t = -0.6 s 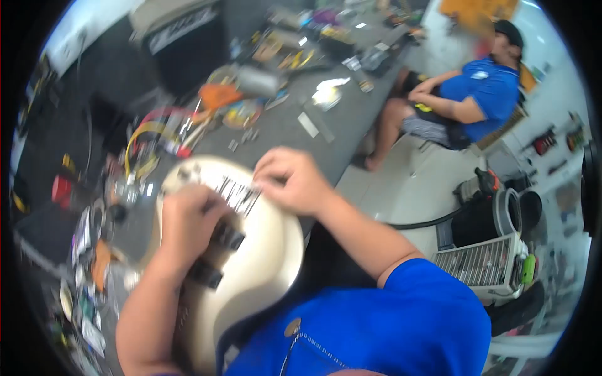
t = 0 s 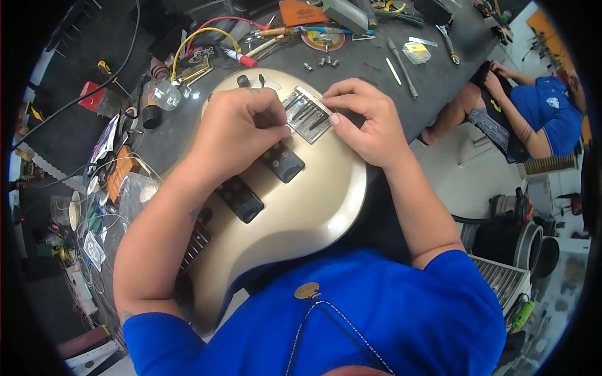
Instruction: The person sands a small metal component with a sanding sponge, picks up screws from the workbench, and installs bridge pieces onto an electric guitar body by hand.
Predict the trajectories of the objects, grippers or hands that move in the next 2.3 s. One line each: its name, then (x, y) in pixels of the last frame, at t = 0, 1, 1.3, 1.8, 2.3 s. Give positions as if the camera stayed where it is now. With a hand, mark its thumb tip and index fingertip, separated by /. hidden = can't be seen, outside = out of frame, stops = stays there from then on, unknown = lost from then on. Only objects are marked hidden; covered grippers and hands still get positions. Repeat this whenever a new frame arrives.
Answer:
small metal bridge saddle: (288, 127) (305, 122) (309, 110) stops
left hand: (283, 132)/(278, 127) (293, 129)/(296, 117) (301, 120)/(305, 107) (311, 117)/(305, 96) (303, 120)/(299, 110)

